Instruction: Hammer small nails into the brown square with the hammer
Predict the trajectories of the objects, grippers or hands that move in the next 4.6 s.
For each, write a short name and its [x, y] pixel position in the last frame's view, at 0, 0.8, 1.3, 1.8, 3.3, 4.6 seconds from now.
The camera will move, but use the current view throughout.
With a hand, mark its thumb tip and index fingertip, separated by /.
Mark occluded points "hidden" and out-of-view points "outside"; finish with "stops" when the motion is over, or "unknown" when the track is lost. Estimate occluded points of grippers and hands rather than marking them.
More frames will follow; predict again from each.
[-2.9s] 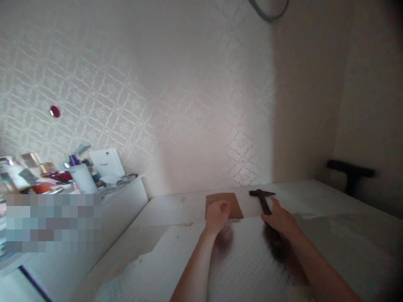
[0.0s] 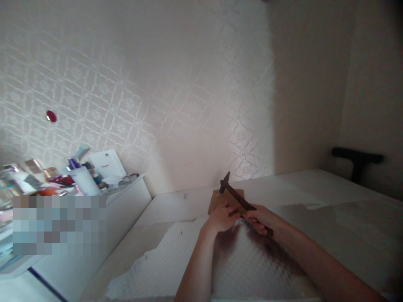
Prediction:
left hand: [241, 215]/[241, 208] [241, 215]/[239, 207] [242, 216]/[239, 207] [231, 218]/[226, 205] [231, 212]/[226, 205] [231, 212]/[227, 206]
right hand: [243, 216]/[244, 213] [245, 217]/[244, 214] [245, 217]/[244, 213] [246, 214]/[241, 206] [243, 219]/[236, 208] [243, 218]/[239, 213]

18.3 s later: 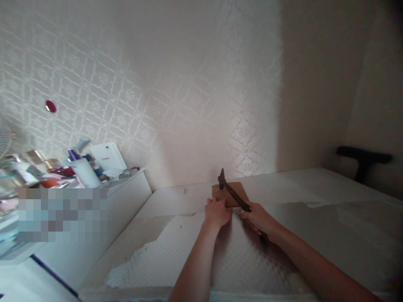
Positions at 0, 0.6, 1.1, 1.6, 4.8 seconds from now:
dark hammer with wooden handle: [237, 199] [238, 198] [238, 198] [238, 199] [254, 191]
right hand: [242, 216]/[235, 204] [242, 216]/[235, 203] [241, 216]/[234, 204] [242, 216]/[235, 204] [239, 196]/[232, 187]

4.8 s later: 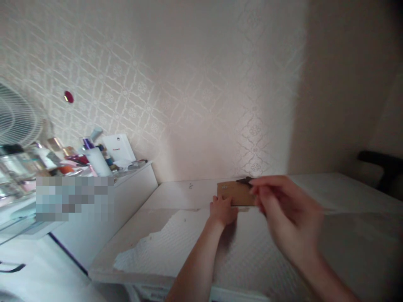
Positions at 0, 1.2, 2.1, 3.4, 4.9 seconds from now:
small metal nail: hidden [189, 188] [211, 184] hidden [222, 185]
left hand: [237, 208]/[232, 201] [185, 186]/[185, 186] [208, 183]/[209, 185] [236, 194]/[241, 192] [221, 185]/[222, 185]
right hand: [246, 195]/[239, 186] [241, 198]/[240, 194] [240, 198]/[239, 196] [253, 199]/[246, 185] [239, 203]/[234, 203]

